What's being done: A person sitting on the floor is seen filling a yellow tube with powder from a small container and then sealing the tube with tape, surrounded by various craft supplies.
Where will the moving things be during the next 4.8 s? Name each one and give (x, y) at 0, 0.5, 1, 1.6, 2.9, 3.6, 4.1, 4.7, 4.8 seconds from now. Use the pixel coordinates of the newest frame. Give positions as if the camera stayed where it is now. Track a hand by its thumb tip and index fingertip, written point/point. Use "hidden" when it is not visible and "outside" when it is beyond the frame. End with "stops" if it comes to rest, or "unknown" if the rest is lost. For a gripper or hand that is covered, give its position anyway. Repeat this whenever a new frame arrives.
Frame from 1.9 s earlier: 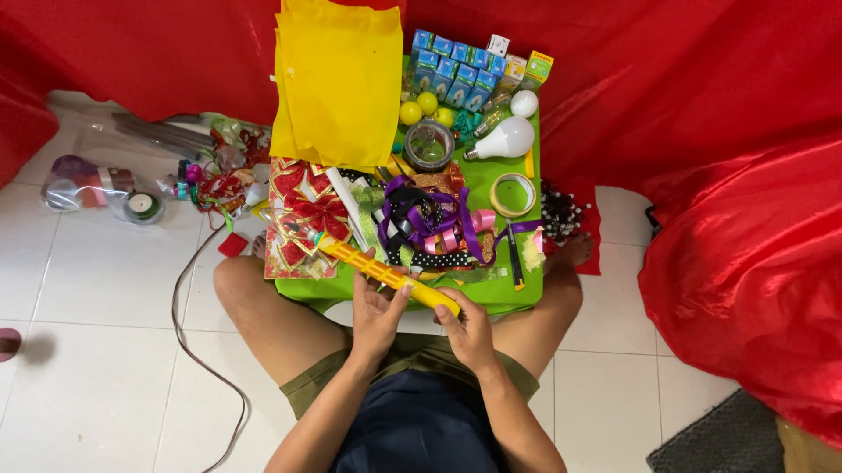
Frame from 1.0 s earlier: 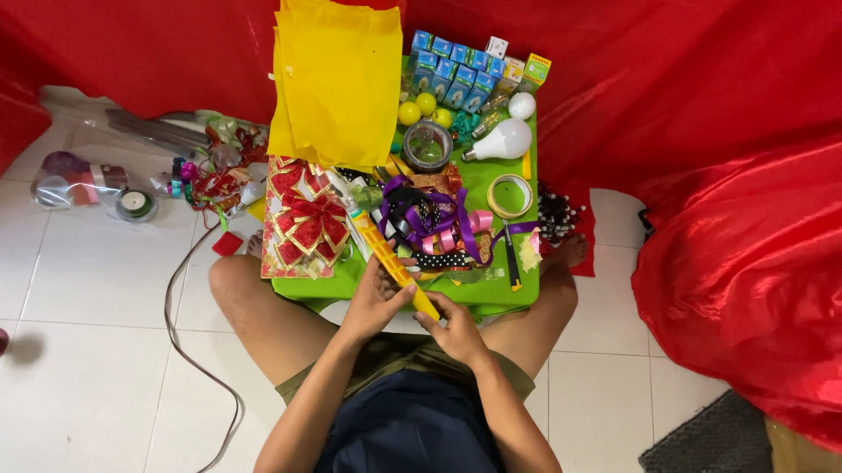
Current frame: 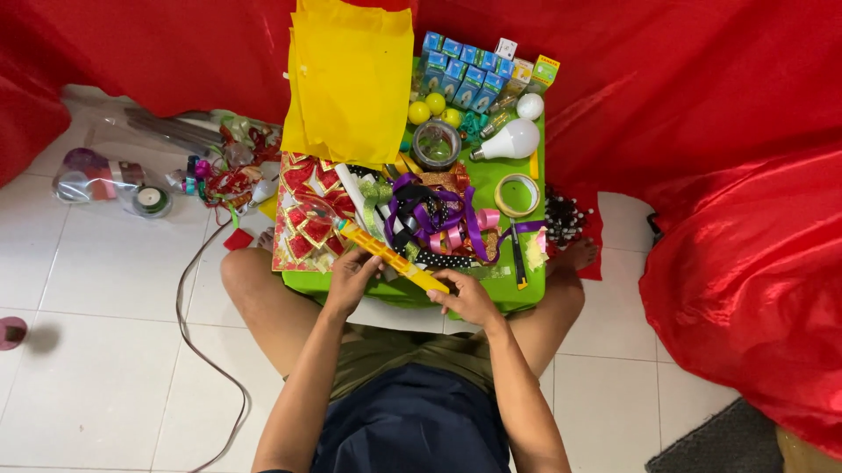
yellow tube with clear bulb tip: (382, 251) (386, 252) (388, 251) (390, 252) (402, 240) (391, 242) stops
left hand: (379, 258)/(381, 251) (381, 260)/(382, 254) (382, 262)/(383, 254) (383, 261)/(385, 254) (406, 263)/(406, 240) (402, 272)/(398, 246) stops
right hand: (431, 295)/(429, 280) (429, 299)/(427, 280) (429, 291)/(425, 278) (430, 292)/(426, 278) (436, 291)/(414, 290) (410, 311)/(405, 297) stops

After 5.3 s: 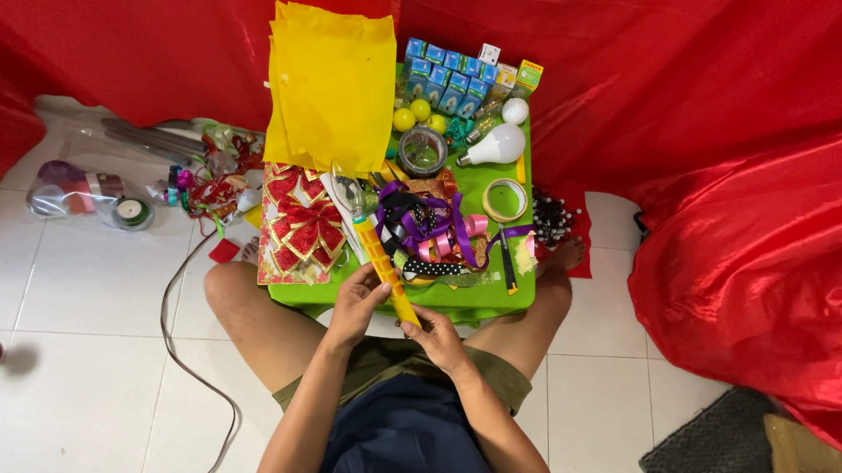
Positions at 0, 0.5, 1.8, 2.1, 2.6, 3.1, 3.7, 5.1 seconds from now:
yellow tube with clear bulb tip: (378, 256) (378, 255) (369, 277) (369, 278) (371, 276) (377, 268) (404, 245) (382, 260)
left hand: (391, 286)/(386, 261) (390, 279)/(388, 258) (405, 305)/(394, 261) (403, 304)/(394, 262) (405, 308)/(396, 265) (410, 308)/(397, 269) (401, 271)/(402, 249) (375, 263)/(368, 246)
right hand: (403, 325)/(399, 305) (409, 314)/(411, 292) (417, 311)/(426, 298) (418, 312)/(424, 300) (419, 313)/(424, 301) (418, 321)/(420, 304) (434, 302)/(420, 288) (424, 301)/(425, 276)

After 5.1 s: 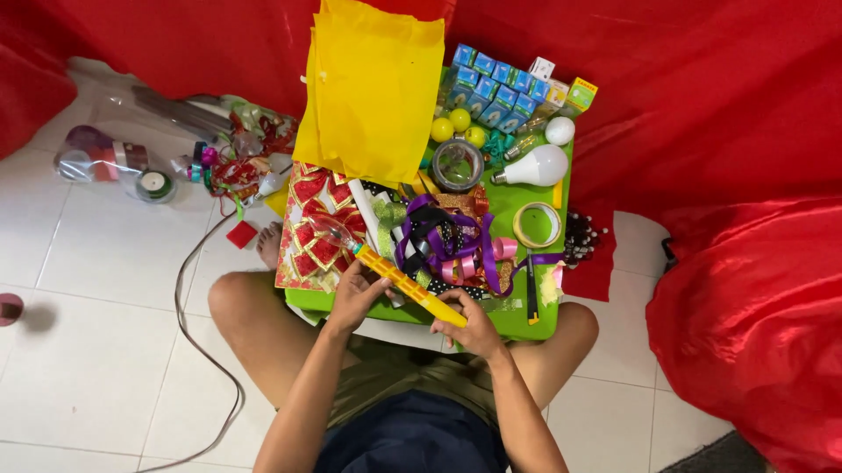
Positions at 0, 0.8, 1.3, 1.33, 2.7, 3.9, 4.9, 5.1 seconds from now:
yellow tube with clear bulb tip: (397, 279) (388, 282) (346, 275) (344, 275) (345, 286) (348, 295) (381, 268) (389, 265)
green glitter ribbon: (388, 226) (388, 226) (388, 226) (388, 226) (509, 240) (437, 277) stops
left hand: (390, 281)/(384, 263) (397, 291)/(409, 275) (348, 278)/(359, 264) (347, 278)/(358, 264) (351, 290)/(362, 276) (354, 299)/(365, 286) (392, 274)/(381, 272) (400, 270)/(380, 252)
right hand: (435, 325)/(438, 299) (432, 326)/(425, 319) (419, 261)/(415, 248) (413, 259)/(408, 248) (560, 249)/(559, 210) (498, 303)/(502, 302) (518, 297)/(513, 289) (522, 299)/(514, 294)

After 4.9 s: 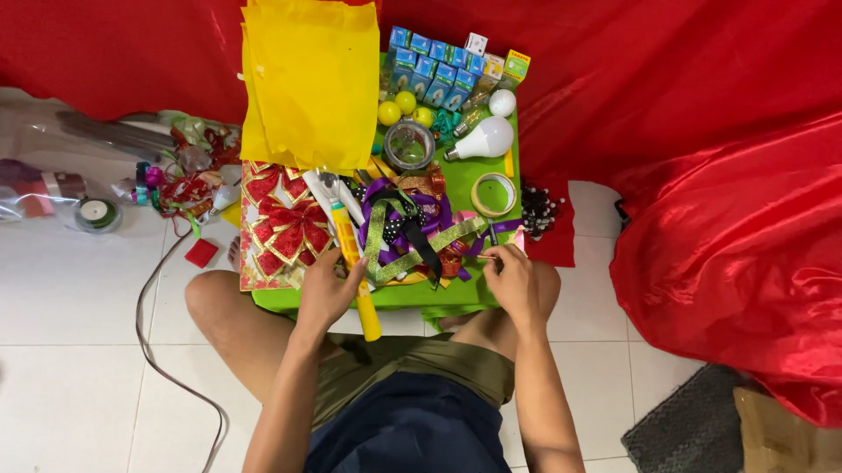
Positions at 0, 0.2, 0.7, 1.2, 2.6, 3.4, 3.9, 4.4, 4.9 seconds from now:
yellow tube with clear bulb tip: (351, 256) (359, 252) (360, 242) (364, 243) (360, 233) stops
roll of yellowish masking tape: (493, 194) (493, 194) (493, 194) (493, 194) (493, 194) (493, 194) (492, 186) (429, 270) (434, 303)
short copper glitter ribbon strip: (482, 258) (474, 261) (482, 263) (474, 262) (456, 298) (474, 280) stops
left hand: (364, 261)/(353, 260) (371, 255)/(349, 240) (367, 242)/(347, 228) (369, 239)/(346, 224) (425, 305)/(420, 288) (393, 296)/(395, 290) (382, 306)/(382, 298) (418, 307)/(398, 267) (406, 313)/(409, 293)
right hand: (492, 266)/(486, 259) (496, 267)/(487, 263) (495, 268)/(494, 266) (488, 272)/(487, 268) (468, 288)/(465, 283) (492, 249)/(491, 239) (492, 207)/(492, 196) (428, 324)/(432, 290) (470, 328)/(471, 278)

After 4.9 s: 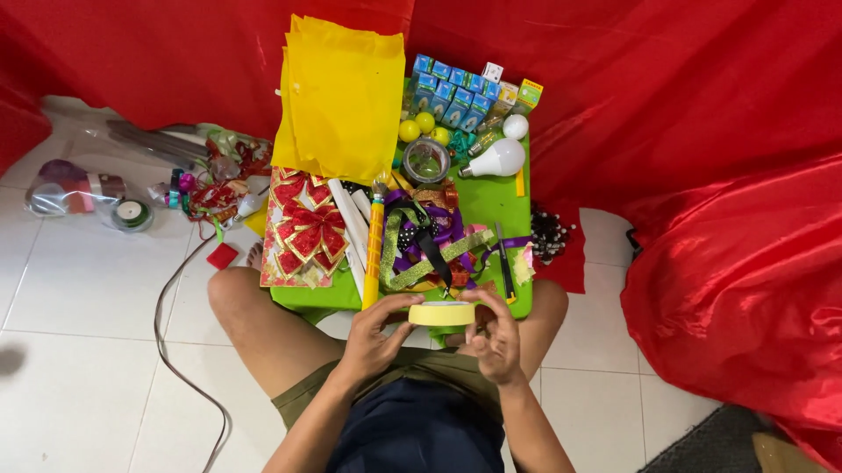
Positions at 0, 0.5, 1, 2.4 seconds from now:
roll of yellowish masking tape: (442, 313) (447, 284) (443, 280) (442, 293)
left hand: (415, 321)/(420, 301) (425, 305)/(425, 294) (414, 294)/(416, 291) (415, 305)/(413, 300)
right hand: (477, 338)/(479, 291) (437, 313)/(441, 304) (427, 307)/(431, 300) (436, 317)/(438, 298)

